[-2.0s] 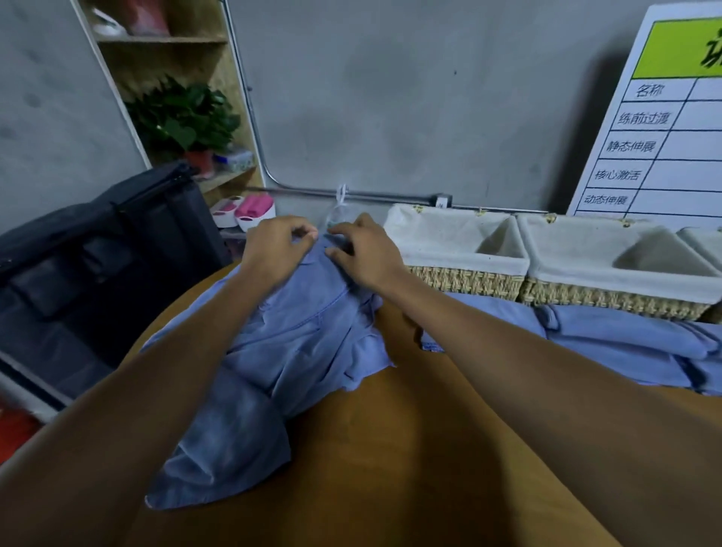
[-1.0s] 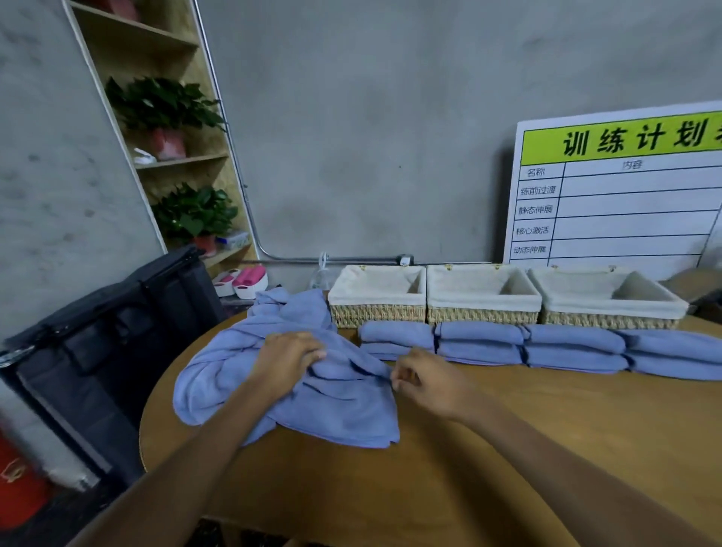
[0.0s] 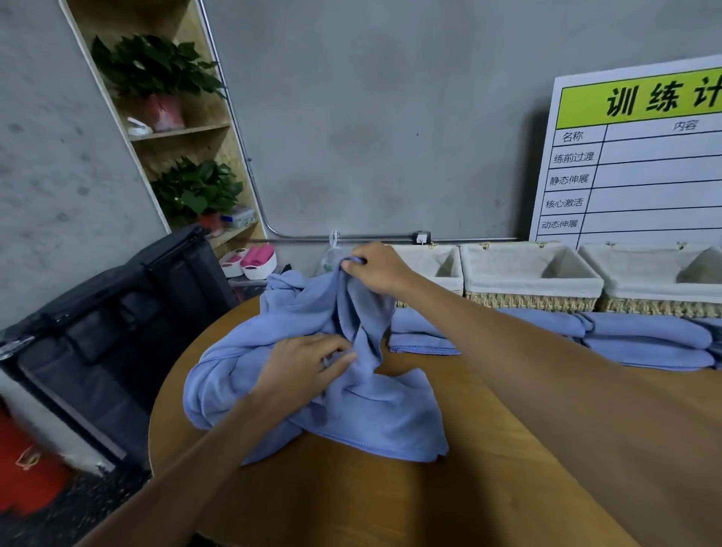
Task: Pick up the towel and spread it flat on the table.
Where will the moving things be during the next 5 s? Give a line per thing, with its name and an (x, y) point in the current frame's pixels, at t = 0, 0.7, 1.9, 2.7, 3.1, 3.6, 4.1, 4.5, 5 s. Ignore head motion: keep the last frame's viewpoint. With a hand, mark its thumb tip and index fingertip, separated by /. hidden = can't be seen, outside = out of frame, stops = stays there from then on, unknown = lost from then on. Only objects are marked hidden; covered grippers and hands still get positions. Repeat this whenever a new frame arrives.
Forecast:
blue towel: (333, 327) (446, 317) outside (710, 404) (702, 398) outside (614, 465) (585, 490) (554, 483)
crumpled bunch of blue towels: (293, 395) (296, 421) (296, 421) (296, 421) (296, 421) (296, 421) (296, 421) (296, 421) (298, 351)
left hand: (352, 350)/(344, 354) (310, 288)/(307, 292) (413, 216)/(361, 238) (384, 226)/(351, 248) (382, 221)/(344, 249) (351, 134)/(292, 159) (427, 323)/(405, 326) (428, 356)/(417, 362) (341, 396)/(342, 386)
right hand: (347, 263)/(368, 268) (503, 195)/(540, 208) outside outside outside unknown

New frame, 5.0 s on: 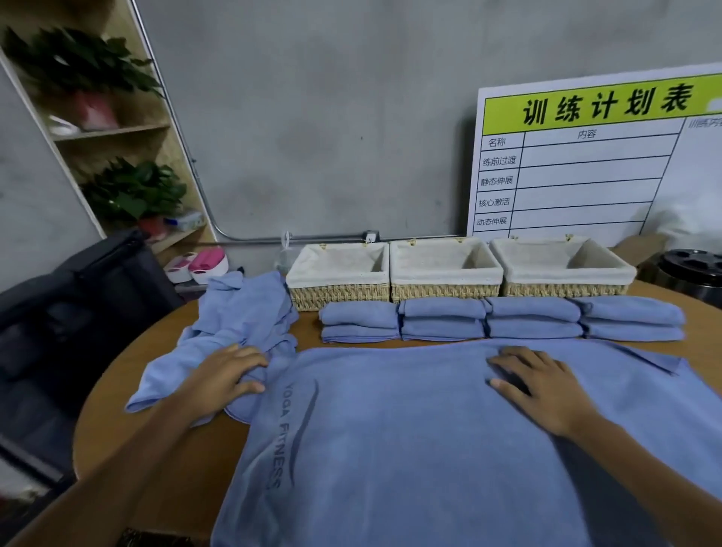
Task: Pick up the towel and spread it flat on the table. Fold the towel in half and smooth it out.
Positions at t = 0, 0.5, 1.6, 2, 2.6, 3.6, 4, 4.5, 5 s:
blue towel: (451, 445) (451, 445) (457, 435) (498, 443) (510, 442) (510, 439) (512, 439) (506, 438) (506, 438)
left hand: (270, 386)/(272, 376) (211, 308)/(218, 303) (297, 333)/(305, 325) (401, 392)/(395, 368) (399, 380)/(377, 352) (395, 396)/(371, 357) (365, 382)/(364, 381) (364, 415)/(360, 400) (348, 366)/(350, 361)
right hand: (499, 377)/(493, 361) (506, 375)/(504, 358) (507, 372)/(503, 357) (565, 389)/(543, 359) (554, 388)/(533, 360) (618, 384)/(615, 357) (630, 378)/(625, 356) (652, 410)/(639, 386) (631, 362)/(631, 372)

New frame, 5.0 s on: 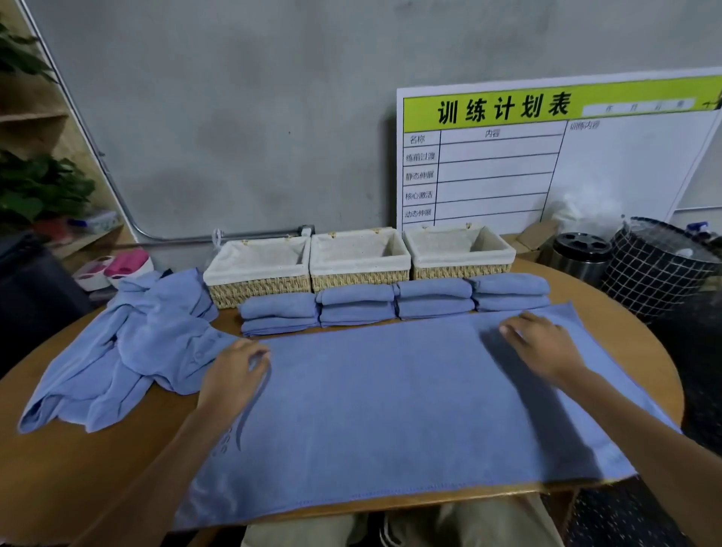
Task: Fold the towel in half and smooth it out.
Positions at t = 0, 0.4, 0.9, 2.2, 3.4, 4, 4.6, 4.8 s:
blue towel: (400, 406) (397, 404) (397, 402) (391, 387) (395, 394) (373, 392) (385, 393) (383, 394)
left hand: (266, 357)/(269, 352) (271, 345)/(271, 345) (270, 342)/(270, 342) (255, 369)/(229, 373) (275, 387)/(282, 373) (228, 392)/(219, 369) (270, 410)/(259, 368) (270, 410)/(259, 367)
right hand: (505, 327)/(506, 336) (476, 326)/(471, 316) (474, 323)/(473, 323) (488, 347)/(496, 342) (431, 368)/(435, 371) (356, 386)/(349, 355) (368, 390)/(364, 356) (378, 389)/(375, 355)

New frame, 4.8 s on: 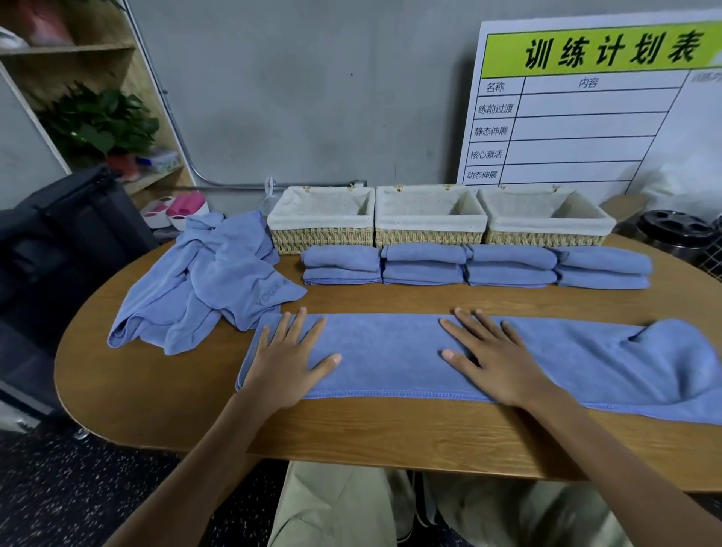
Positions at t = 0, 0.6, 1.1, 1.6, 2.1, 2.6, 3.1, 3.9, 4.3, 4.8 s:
blue towel: (451, 359) (486, 360) (438, 360) (444, 363) (481, 360) (468, 355) (455, 356) (462, 354) (450, 353) (462, 354)
left hand: (337, 358)/(322, 315) (339, 357)/(321, 315) (583, 339)/(576, 327) (646, 344)/(639, 346) (682, 319)/(704, 318) (711, 325)/outside (713, 334)/(699, 328) outside (719, 292)/(712, 282) (511, 192)/(540, 221)
right hand: (448, 352)/(443, 317) (576, 362)/(555, 322) (676, 357)/(664, 350) (697, 352)/(714, 337) (720, 345)/outside outside outside outside outside (563, 271)/(577, 291)

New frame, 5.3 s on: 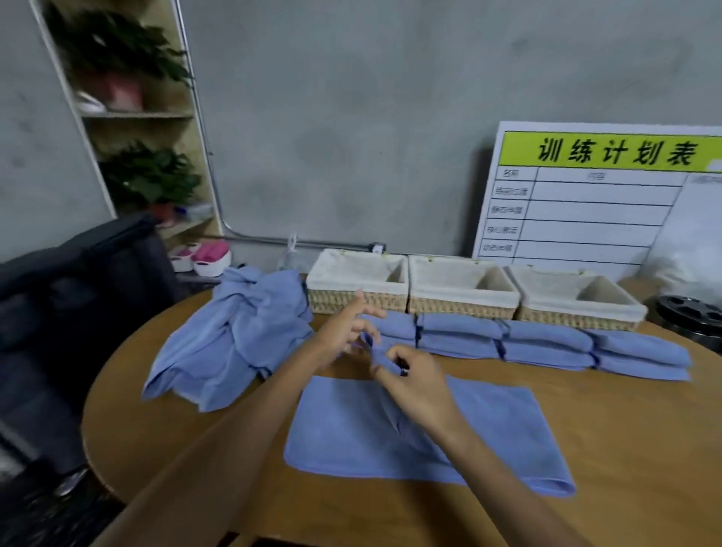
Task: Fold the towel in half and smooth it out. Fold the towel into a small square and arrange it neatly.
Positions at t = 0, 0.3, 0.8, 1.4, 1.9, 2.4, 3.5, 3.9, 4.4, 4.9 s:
blue towel: (434, 431) (431, 432) (439, 434) (415, 431) (426, 432) (434, 430) (451, 430) (458, 435) (420, 425) (387, 424)
left hand: (362, 288)/(387, 317) (343, 327)/(359, 351) (353, 309)/(371, 331) (324, 344)/(320, 368) (436, 421)/(424, 378) (406, 413)/(381, 366) (555, 392)/(560, 391) (548, 381)/(559, 386) (469, 349)/(485, 338) (357, 376)/(379, 369)
right hand: (377, 367)/(395, 379) (346, 402)/(352, 409) (367, 382)/(373, 390) (315, 401)/(312, 420) (474, 416)/(464, 379) (501, 416)/(515, 382) (560, 424)/(579, 424) (559, 438)/(572, 413) (456, 400)/(454, 373) (329, 433)/(330, 416)

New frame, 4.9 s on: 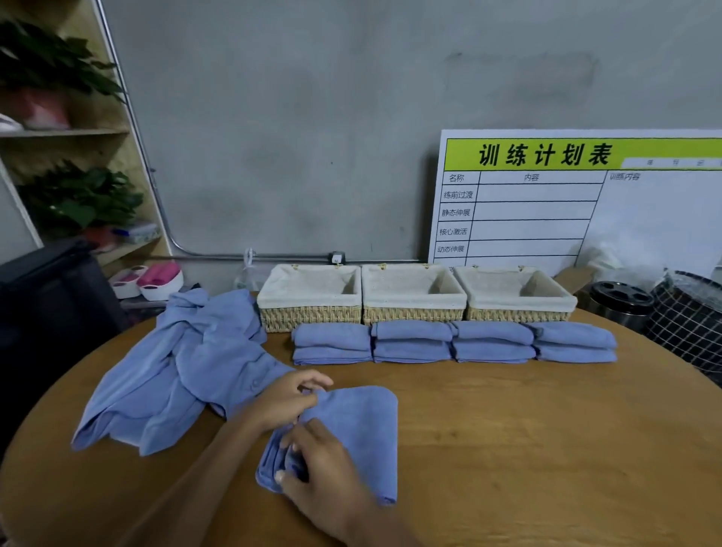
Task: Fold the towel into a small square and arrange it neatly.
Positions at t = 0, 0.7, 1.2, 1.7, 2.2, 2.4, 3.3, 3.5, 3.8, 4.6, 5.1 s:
blue towel: (344, 440) (346, 447) (420, 453) (425, 421) (418, 414) (419, 419) (421, 435) (422, 439) (425, 442) (440, 414) (452, 413)
left hand: (313, 394)/(334, 384) (347, 401)/(351, 397) (421, 405)/(419, 386) (429, 381)/(410, 359) (403, 394)/(388, 344) (399, 407)/(390, 345) (362, 422)/(377, 359) (352, 413)/(379, 370) (399, 399)/(390, 374) (416, 403)/(405, 376) (430, 405)/(419, 376)
right hand: (283, 460)/(283, 441) (358, 440)/(357, 432) (441, 421)/(453, 409) (433, 376)/(436, 365) (449, 393)/(450, 347) (454, 399)/(452, 353) (470, 420)/(464, 370) (488, 415)/(467, 377) (459, 409)/(452, 391) (466, 397)/(473, 386) (476, 396)/(497, 391)

